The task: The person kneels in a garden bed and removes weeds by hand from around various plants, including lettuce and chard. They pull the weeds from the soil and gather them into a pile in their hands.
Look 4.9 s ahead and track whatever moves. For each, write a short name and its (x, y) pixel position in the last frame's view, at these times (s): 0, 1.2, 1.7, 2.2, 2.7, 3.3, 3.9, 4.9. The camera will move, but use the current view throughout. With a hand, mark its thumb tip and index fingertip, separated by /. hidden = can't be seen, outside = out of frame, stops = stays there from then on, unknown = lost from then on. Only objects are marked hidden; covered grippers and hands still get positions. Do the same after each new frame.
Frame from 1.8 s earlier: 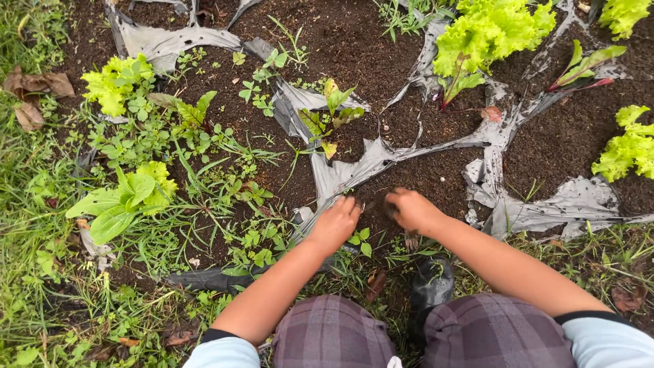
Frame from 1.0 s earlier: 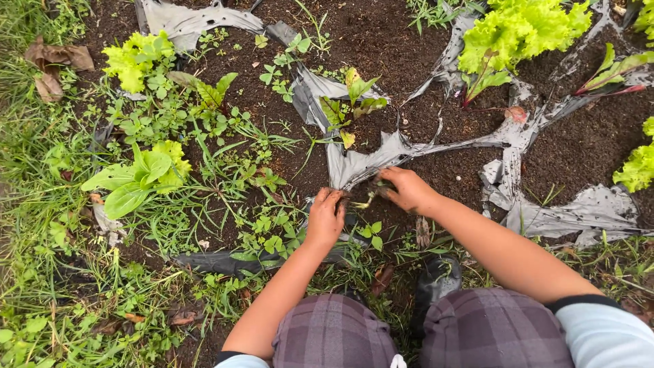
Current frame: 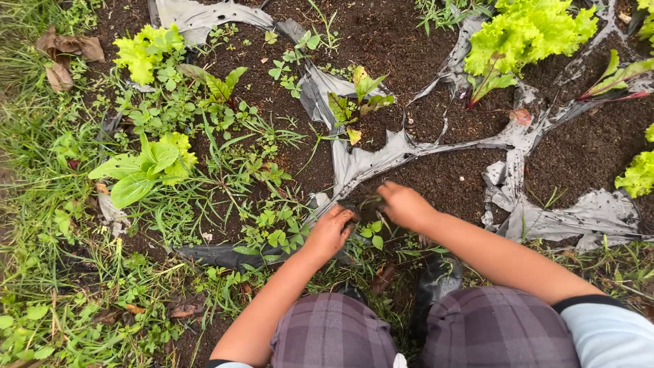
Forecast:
broadleaf weed sprigs: (372, 234) (403, 220) (377, 202) (351, 223) (354, 221) (365, 218) (350, 158) (351, 165)
bunch of grassy weeds: (372, 202) (436, 193) (408, 238) (387, 226) (399, 210) (414, 190) (379, 138) (357, 109)
left hand: (348, 228)/(354, 216) (394, 210)/(399, 203) (367, 210)/(370, 200) (338, 231)/(343, 219) (343, 231)/(344, 219) (357, 222)/(359, 210) (343, 171)/(343, 157) (340, 176)/(341, 161)
right hand: (390, 207)/(382, 192) (446, 203)/(442, 187) (428, 238)/(416, 232) (398, 238)/(386, 222) (371, 251)/(364, 251) (427, 207)/(421, 200) (395, 143)/(389, 135) (363, 116)/(358, 101)

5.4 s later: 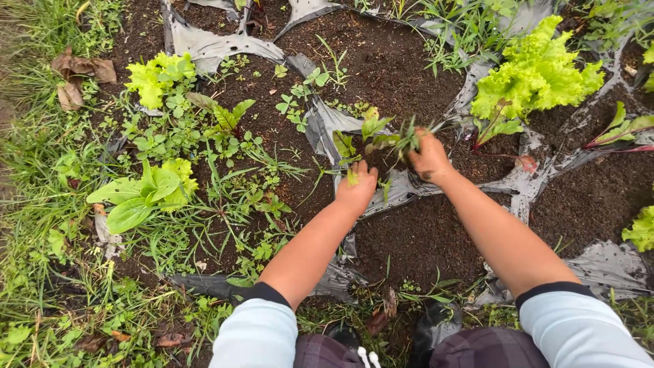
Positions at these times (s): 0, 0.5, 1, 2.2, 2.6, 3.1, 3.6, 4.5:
broadleaf weed sprigs: (383, 188) (387, 202) (369, 205) (323, 120) (341, 105) (294, 124) (312, 115) (326, 108)
bunch of grassy weeds: (407, 140) (366, 108) (363, 107) (375, 102) (366, 123) (367, 82) (341, 88) (374, 99)
left hand: (366, 182)/(369, 175) (364, 200)/(374, 185) (350, 209)/(358, 191) (316, 127)/(313, 114) (323, 116)/(324, 110) (301, 135)/(300, 131) (311, 127)/(305, 111) (311, 98)/(306, 88)
right hand: (409, 152)/(408, 141) (368, 124)/(369, 110) (371, 116)/(369, 103) (365, 120)/(368, 124) (354, 142)/(363, 142) (358, 95)/(360, 88) (350, 107)/(352, 93) (379, 105)/(377, 116)

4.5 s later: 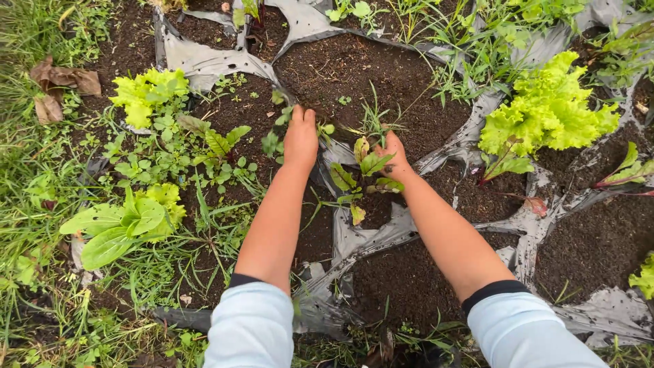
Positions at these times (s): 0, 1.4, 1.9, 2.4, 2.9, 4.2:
broadleaf weed sprigs: (325, 131) (368, 107) (335, 166) (349, 240) (372, 232) outside
bunch of grassy weeds: (375, 123) (431, 131) (424, 117) (412, 153) (382, 202) outside
left hand: (309, 121)/(305, 109) (376, 127)/(386, 116) (326, 174)/(327, 154) (340, 244)/(342, 225) (362, 240)/(360, 218) outside
right hand: (380, 129)/(377, 140) (437, 148)/(439, 134) (424, 139)/(432, 127) (420, 179)/(418, 163) (396, 213)/(392, 205) outside

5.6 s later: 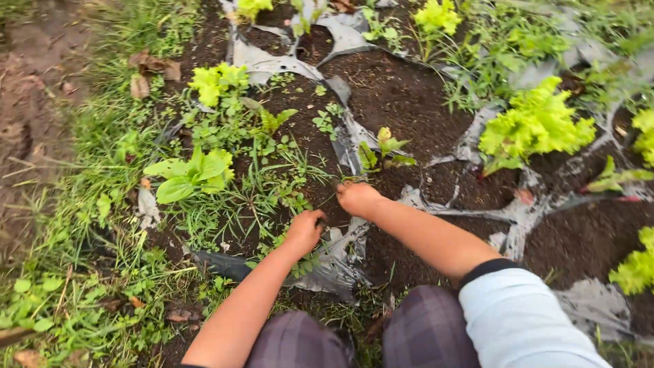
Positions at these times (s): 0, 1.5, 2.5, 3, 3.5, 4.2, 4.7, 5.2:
bunch of grass and leafy weeds: hidden hidden (348, 207) (312, 219) (298, 220) (309, 213) (294, 220) (320, 203)
left hand: (320, 226)/(325, 219) (328, 241)/(332, 226) (312, 220)/(313, 216) (285, 225)/(280, 218) (310, 248)/(311, 244) (317, 244)/(314, 232) (290, 249)/(289, 237) (311, 245)/(307, 239)
right hand: (344, 196)/(345, 196) (354, 242)/(349, 239) (356, 217)/(347, 204) (326, 223)/(314, 215) (312, 226)/(307, 222) (324, 217)/(312, 207) (309, 227)/(308, 226) (324, 212)/(316, 207)

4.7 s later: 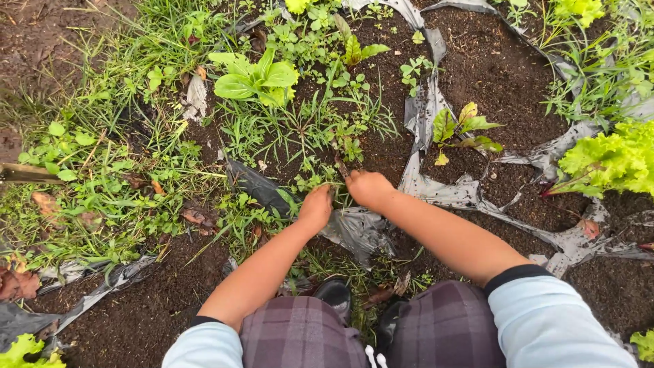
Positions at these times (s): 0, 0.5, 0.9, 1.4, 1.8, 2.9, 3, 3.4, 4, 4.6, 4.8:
bunch of grass and leafy weeds: (342, 172) (375, 164) (380, 178) (341, 187) (332, 181) (340, 169) (339, 160) (356, 170) (335, 187) (307, 193) (302, 199)
small leafy weed clump: hidden hidden (320, 189) (320, 189) (320, 189) (320, 189) (320, 189) (320, 189) (301, 186) (276, 175) (275, 173)
left hand: (328, 198)/(330, 187) (349, 204)/(346, 196) (348, 204)/(344, 202) (338, 228)/(338, 214) (330, 220)/(331, 211) (344, 220)/(347, 207) (340, 225)/(344, 212) (335, 220)/(340, 203) (298, 203)/(301, 197) (285, 192)/(293, 182) (287, 187)/(283, 174)
right hand: (355, 184)/(353, 183) (376, 174)/(369, 168) (387, 178)/(380, 165) (350, 190)/(338, 174) (350, 190)/(338, 176) (350, 174)/(336, 161) (348, 175)/(335, 164) (369, 174)/(363, 160) (346, 196)/(339, 182) (322, 202)/(314, 204) (319, 206)/(314, 206)

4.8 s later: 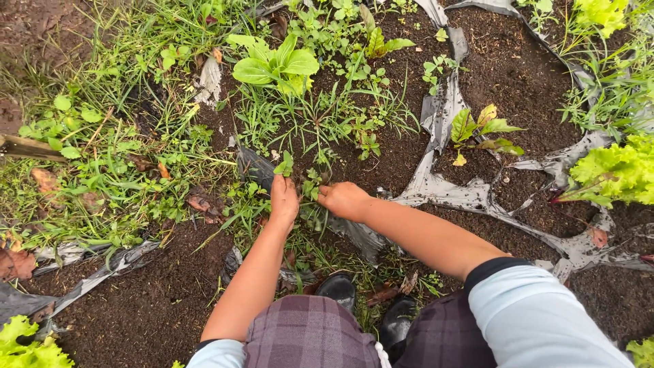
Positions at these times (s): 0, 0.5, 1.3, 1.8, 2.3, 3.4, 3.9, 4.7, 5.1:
bunch of grass and leafy weeds: (312, 192) (341, 183) (370, 155) (319, 191) (356, 149) (386, 136) (362, 138) (375, 155) (414, 141)
small leafy weed clump: (284, 165) (304, 168) (329, 168) (281, 168) (323, 170) (332, 168) (330, 167) (367, 163) (366, 138)
left hand: (296, 179)/(292, 166) (300, 180)/(299, 168) (319, 186)/(322, 174) (279, 185)/(278, 170) (312, 184)/(307, 183) (321, 187)/(318, 172) (317, 189)/(316, 169) (358, 172)/(359, 162) (357, 159)/(360, 151)
right hand: (328, 200)/(324, 200) (360, 199)/(352, 184) (380, 168)/(380, 155) (338, 196)/(322, 192) (365, 162)/(366, 147) (397, 162)/(391, 148) (371, 160)/(362, 153) (392, 173)/(382, 163) (422, 159)/(425, 141)

